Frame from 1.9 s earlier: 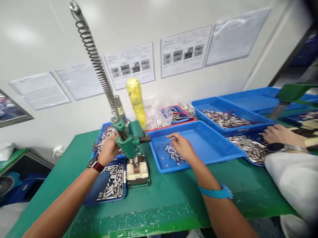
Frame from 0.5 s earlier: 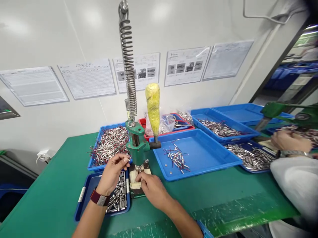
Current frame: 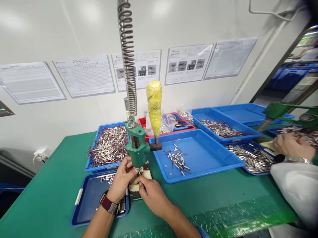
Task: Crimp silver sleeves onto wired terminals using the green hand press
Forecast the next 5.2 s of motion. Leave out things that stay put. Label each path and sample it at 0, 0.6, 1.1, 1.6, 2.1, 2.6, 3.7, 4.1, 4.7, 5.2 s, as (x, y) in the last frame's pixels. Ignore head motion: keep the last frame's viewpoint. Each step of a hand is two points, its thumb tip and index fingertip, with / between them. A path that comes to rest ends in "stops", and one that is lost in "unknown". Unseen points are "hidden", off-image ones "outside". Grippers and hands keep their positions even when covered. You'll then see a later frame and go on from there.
yellow-wrapped press lever: (155, 106) (155, 106) (170, 113) (155, 106) (155, 106) (155, 106) (155, 106) (155, 106) (184, 123) (155, 106)
wired terminal: (139, 174) (137, 175) (138, 174) (131, 163) hidden hidden hidden hidden hidden hidden
wired terminal: hidden hidden hidden hidden (171, 150) (152, 167) (140, 174) (137, 175) (138, 175) (139, 173)
left hand: (140, 167)/(138, 160) (140, 172)/(137, 157) (139, 171)/(139, 163) (128, 156)/(127, 150) (100, 174)/(103, 175) (98, 186)/(102, 185) (140, 168)/(139, 159) (140, 170)/(137, 165) (139, 172)/(140, 165) (137, 163)/(139, 158)
right hand: (142, 186)/(134, 184) (163, 96)/(161, 90) (171, 115)/(158, 110) (176, 155)/(172, 153) (170, 150)/(171, 151) (155, 170)/(154, 170) (142, 186)/(134, 185) (150, 171)/(147, 172) (157, 116)/(158, 106) (174, 155)/(173, 155)

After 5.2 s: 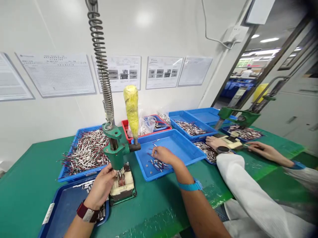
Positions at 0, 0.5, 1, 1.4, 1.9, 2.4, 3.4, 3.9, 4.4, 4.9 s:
wired terminal: (151, 154) (153, 147) (134, 167) (121, 177) (119, 178) (118, 179) (119, 176) (75, 162) hidden hidden
silver sleeve: hidden hidden hidden (109, 170) (114, 172) (116, 174) (117, 172) hidden hidden hidden
left hand: (117, 166)/(119, 161) (77, 187)/(81, 186) (79, 196)/(85, 191) (109, 167)/(109, 165) (118, 170)/(117, 162) (119, 172)/(117, 167) (119, 173)/(121, 167) (79, 161)/(76, 156) (73, 189)/(76, 188) (100, 174)/(101, 173)
right hand: (154, 155)/(153, 155) (151, 145)/(153, 145) (134, 171)/(133, 169) (123, 184)/(116, 186) (123, 189)/(115, 191) (133, 158)/(128, 159) (155, 145)/(153, 145) (153, 156)/(154, 155) (154, 147)/(153, 148) (154, 148)/(153, 147)

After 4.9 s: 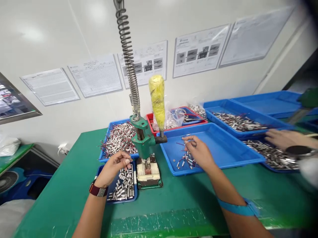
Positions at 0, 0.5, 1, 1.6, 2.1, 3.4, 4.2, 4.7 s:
wired terminal: (185, 141) (147, 165) (147, 166) (146, 165) (144, 166) hidden hidden hidden
silver sleeve: (130, 161) (140, 158) (142, 160) (144, 161) (143, 161) hidden hidden hidden
silver sleeve: hidden hidden hidden hidden hidden hidden (134, 153) (141, 159)
left hand: (130, 160)/(130, 159) (139, 156)/(139, 154) (142, 157)/(141, 152) (146, 160)/(144, 156) (147, 165)/(147, 155) (110, 159)/(111, 157) (132, 152)/(134, 151) (142, 157)/(142, 153)
right hand: (184, 142)/(183, 141) (149, 167)/(145, 168) (150, 174)/(143, 175) (147, 179)/(143, 181) (157, 96)/(157, 89) (180, 157)/(179, 158) (151, 166)/(146, 166) (151, 175)/(143, 177)

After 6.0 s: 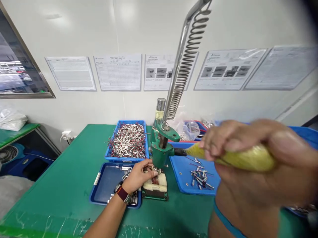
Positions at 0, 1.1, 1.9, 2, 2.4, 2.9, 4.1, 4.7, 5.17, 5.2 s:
yellow-wrapped press lever: (234, 156) (191, 110) (191, 110) (191, 110) (191, 110) (191, 110) (232, 154) (192, 109) stops
wired terminal: hidden (190, 166) (173, 164) (161, 170) (155, 171) (155, 172) (154, 176) (158, 171) hidden hidden
silver sleeve: hidden hidden (147, 154) (149, 156) (150, 160) (154, 166) (154, 170) (157, 167) hidden hidden
left hand: (159, 171)/(159, 163) (114, 163)/(117, 163) (146, 157)/(145, 152) (149, 155)/(149, 153) (149, 159)/(149, 158) (158, 167)/(155, 160) (158, 172)/(158, 164) (158, 168)/(160, 161) (130, 152)/(131, 150) (130, 156)/(131, 156)
right hand: (245, 98)/(220, 123) (191, 165)/(192, 166) (177, 169)/(172, 168) (168, 172)/(162, 171) (158, 180)/(151, 180) (155, 184)/(149, 183) (243, 102)/(217, 120) (197, 160)/(193, 159) (187, 155)/(189, 156) (188, 153)/(190, 154)

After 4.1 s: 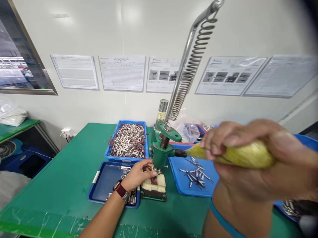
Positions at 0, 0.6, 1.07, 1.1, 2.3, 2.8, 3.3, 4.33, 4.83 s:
yellow-wrapped press lever: (234, 154) (194, 111) stops
wired terminal: hidden hidden (189, 158) (190, 156) (154, 171) (155, 175) (156, 175) (156, 173) hidden
silver sleeve: hidden hidden hidden hidden (135, 157) (153, 165) (157, 169) (155, 168) hidden
left hand: (159, 173)/(158, 165) (159, 169)/(160, 162) (131, 152)/(131, 150) (130, 156)/(131, 156) (136, 159)/(137, 157) (155, 163)/(153, 158) (159, 168)/(156, 162) (159, 169)/(159, 163) (135, 143)/(126, 133)
right hand: (245, 106)/(219, 122) (196, 162)/(193, 162) (187, 157)/(188, 158) (188, 155)/(190, 157) (157, 181)/(150, 179) (157, 185)/(148, 182) (155, 186)/(149, 187) (196, 150)/(192, 148) (190, 169)/(190, 165)

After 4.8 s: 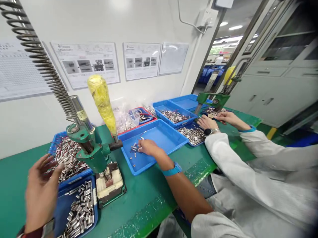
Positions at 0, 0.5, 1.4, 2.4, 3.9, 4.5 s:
yellow-wrapped press lever: (103, 103) (103, 103) (103, 103) (103, 103) (111, 139) (109, 108)
wired terminal: hidden hidden (134, 148) (106, 178) (107, 181) (105, 181)
silver sleeve: hidden hidden hidden (93, 175) (104, 177) (103, 177)
left hand: (66, 164)/(51, 156) (73, 221)/(73, 214) (75, 213)/(75, 212) (91, 173)/(94, 170) (104, 176)/(102, 169) (102, 174)/(105, 165)
right hand: (140, 152)/(140, 149) (136, 151)/(128, 148) (135, 150)/(134, 150) (113, 189)/(103, 193) (84, 97)/(79, 131) (143, 156)/(141, 153)

